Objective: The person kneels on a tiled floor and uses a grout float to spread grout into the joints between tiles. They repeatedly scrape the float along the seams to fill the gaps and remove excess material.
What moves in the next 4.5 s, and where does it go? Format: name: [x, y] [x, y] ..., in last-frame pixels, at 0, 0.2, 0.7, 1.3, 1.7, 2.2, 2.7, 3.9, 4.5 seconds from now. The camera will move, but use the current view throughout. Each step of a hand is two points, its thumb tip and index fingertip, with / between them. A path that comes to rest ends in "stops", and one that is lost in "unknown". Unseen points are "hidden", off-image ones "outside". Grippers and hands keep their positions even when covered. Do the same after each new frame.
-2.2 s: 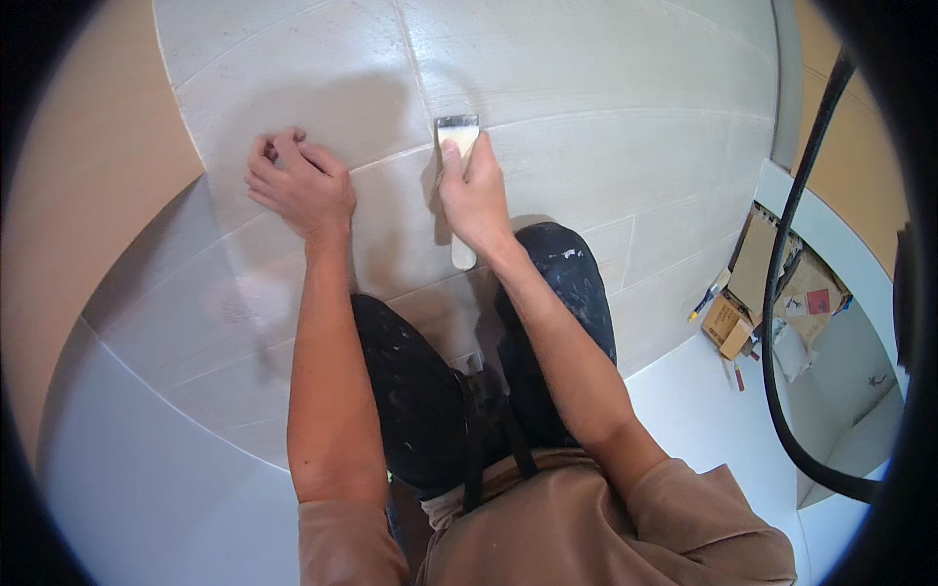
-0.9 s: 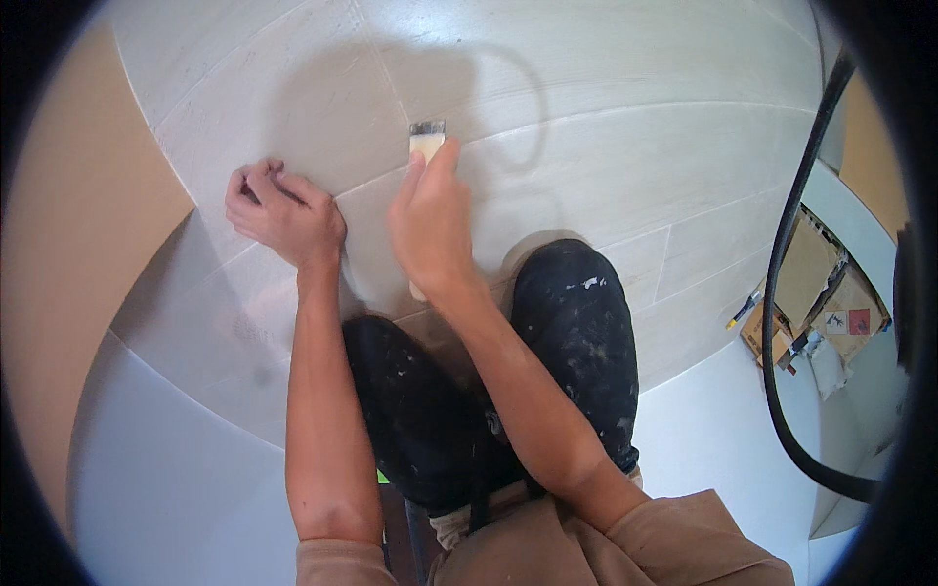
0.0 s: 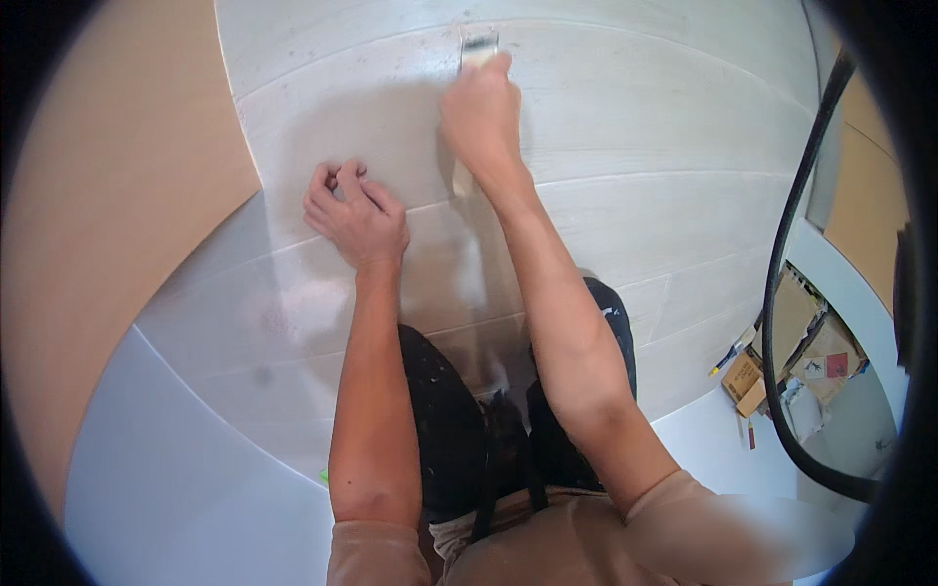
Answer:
cream-handled scraper: [473, 95] [481, 84] [710, 336] [687, 278] [732, 232] [709, 228] [704, 246] hidden [751, 177]
left hand: [365, 189]/[361, 175] [371, 187]/[366, 171] [364, 183]/[356, 167] [511, 213]/[506, 169] [571, 241]/[580, 176] [566, 257]/[552, 184] [649, 65]/[643, 17] [679, 99]/[671, 48] [663, 77]/[642, 53]
right hand: [468, 91]/[483, 92] [477, 66]/[492, 66] [702, 325]/[704, 315] [686, 284]/[687, 273] [724, 233]/[733, 223] [700, 229]/[713, 220] [695, 245]/[707, 236] [730, 266]/[737, 260] [752, 191]/[749, 191]

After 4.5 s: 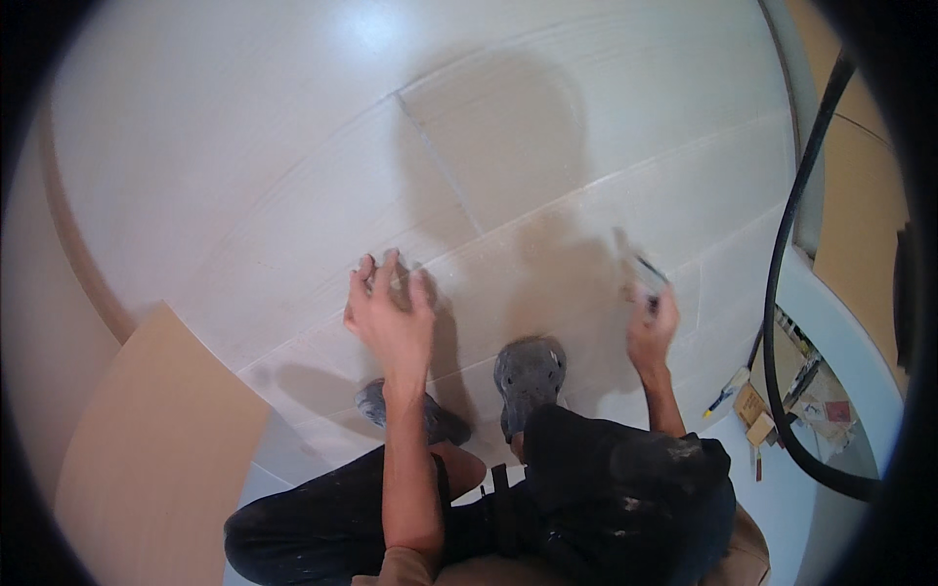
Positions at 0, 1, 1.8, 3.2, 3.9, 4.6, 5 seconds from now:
cream-handled scraper: [636, 268] [513, 281] [442, 179] [451, 165] [447, 199] [456, 192] [460, 214]
left hand: [414, 285]/[392, 266] [499, 338]/[511, 330] [434, 201]/[427, 190] [438, 193]/[437, 192] [444, 218]/[441, 214] [444, 217]/[441, 209] [451, 224]/[446, 214]
right hand: [632, 292]/[636, 285] [506, 279]/[505, 284] [456, 175]/[473, 164] [466, 167]/[487, 156] [467, 185]/[491, 180] [465, 186]/[495, 181] [472, 193]/[495, 190]

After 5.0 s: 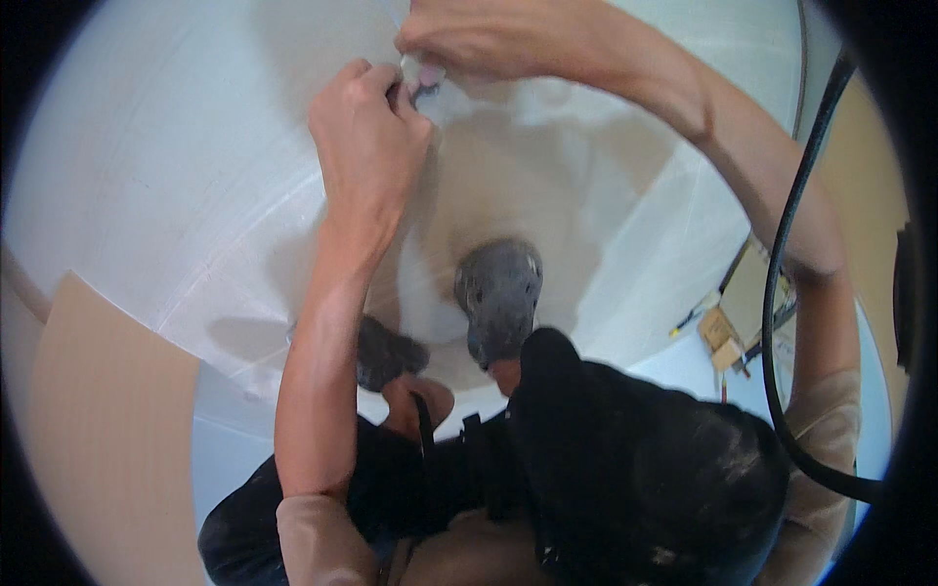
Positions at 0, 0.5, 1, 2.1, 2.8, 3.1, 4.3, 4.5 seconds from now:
cream-handled scraper: [416, 66] [425, 61] [421, 83] [442, 175] [456, 152] [460, 141] [454, 124] [421, 65]
left hand: [403, 78]/[396, 67] [403, 79]/[400, 73] [400, 104]/[398, 95] [442, 203]/[447, 228] [449, 153]/[470, 209] [449, 141]/[467, 206] [431, 103]/[455, 170] [409, 65]/[435, 135]
right hand: [437, 38]/[470, 36] [442, 29]/[470, 13] [431, 59]/[458, 54] [440, 146]/[440, 167] [450, 104]/[450, 142] [458, 107]/[453, 144] [441, 64]/[447, 101] [417, 33]/[431, 73]

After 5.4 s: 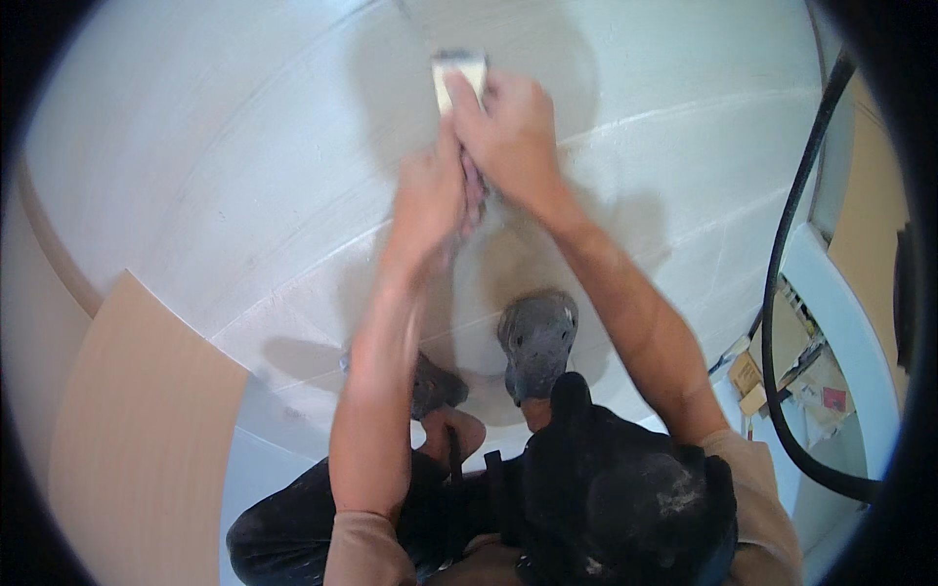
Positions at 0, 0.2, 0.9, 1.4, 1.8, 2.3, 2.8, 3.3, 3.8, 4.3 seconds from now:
cream-handled scraper: [462, 120] [469, 150] [466, 81] [455, 88] [424, 53] [418, 53] [410, 57] [483, 177] [488, 179] [464, 130]
left hand: [445, 123]/[470, 182] [454, 124]/[480, 185] [442, 63]/[480, 115] [435, 69]/[470, 124] [414, 50]/[453, 91] [407, 46]/[443, 96] [401, 52]/[435, 103] [460, 167]/[491, 226] [474, 170]/[504, 232] [453, 137]/[496, 203]
right hand: [449, 89]/[466, 118] [456, 92]/[470, 114] [451, 27]/[465, 55] [436, 35]/[451, 58] [413, 16]/[441, 43] [405, 13]/[426, 40] [399, 19]/[423, 44] [468, 128]/[479, 157] [476, 135]/[489, 160] [453, 92]/[473, 114]

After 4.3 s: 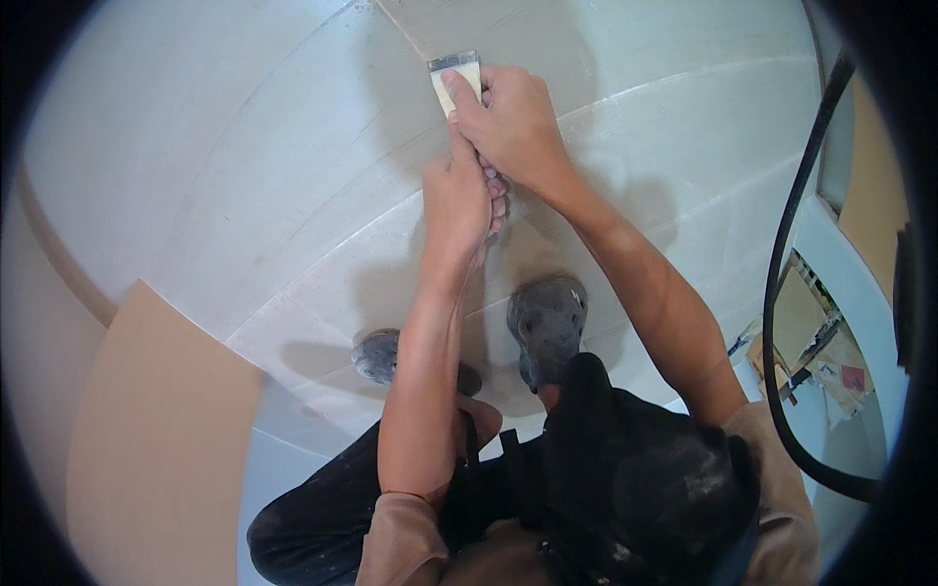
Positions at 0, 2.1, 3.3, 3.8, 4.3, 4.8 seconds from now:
cream-handled scraper: [467, 123] [519, 214] [505, 208] [488, 174] [453, 104] [448, 100]
left hand: [457, 130]/[503, 191] [512, 221]/[540, 252] [494, 204]/[524, 256] [481, 184]/[507, 231] [437, 109]/[484, 161] [430, 92]/[474, 142]
right hand: [454, 88]/[476, 108] [510, 183]/[508, 203] [487, 165]/[499, 195] [473, 132]/[487, 157] [432, 60]/[449, 89] [424, 50]/[444, 74]

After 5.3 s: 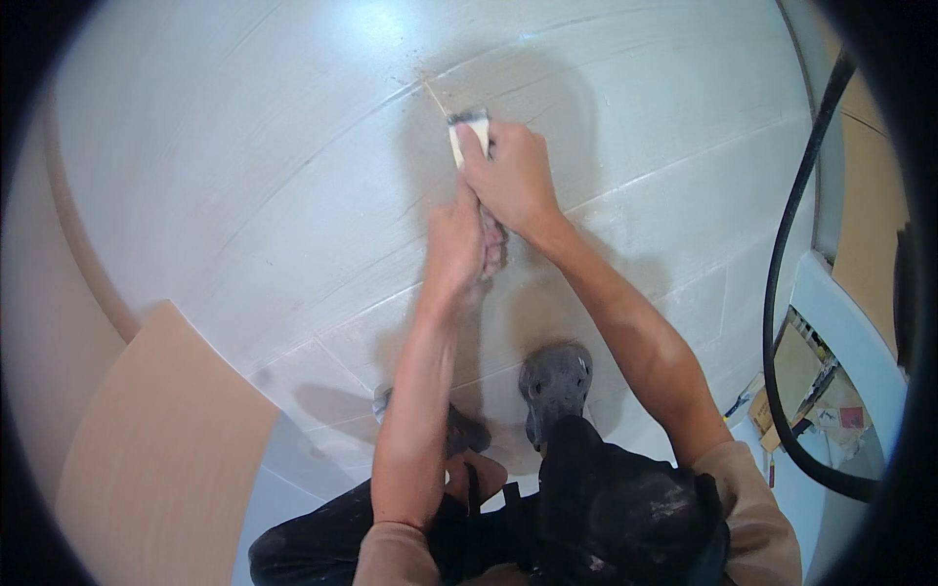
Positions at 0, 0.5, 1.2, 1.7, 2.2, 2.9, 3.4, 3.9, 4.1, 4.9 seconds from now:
cream-handled scraper: [476, 176] [559, 235] [473, 176] [481, 195] [488, 203] [473, 198] [471, 204] [571, 215] [580, 256] [625, 283]
left hand: [462, 168]/[498, 211] [587, 284]/[581, 270] [464, 188]/[454, 172] [464, 211]/[457, 203] [478, 214]/[471, 205] [471, 228]/[461, 227] [468, 232]/[459, 231] [450, 255]/[439, 233] [445, 237]/[438, 200] [269, 262]/[253, 218]
right hand: [458, 129]/[477, 155] [545, 201]/[544, 219] [486, 195]/[501, 172] [490, 210]/[502, 188] [505, 216]/[520, 199] [494, 212]/[508, 194] [490, 221]/[502, 203] [549, 239]/[554, 227] [579, 277]/[580, 264] [624, 301]/[627, 283]

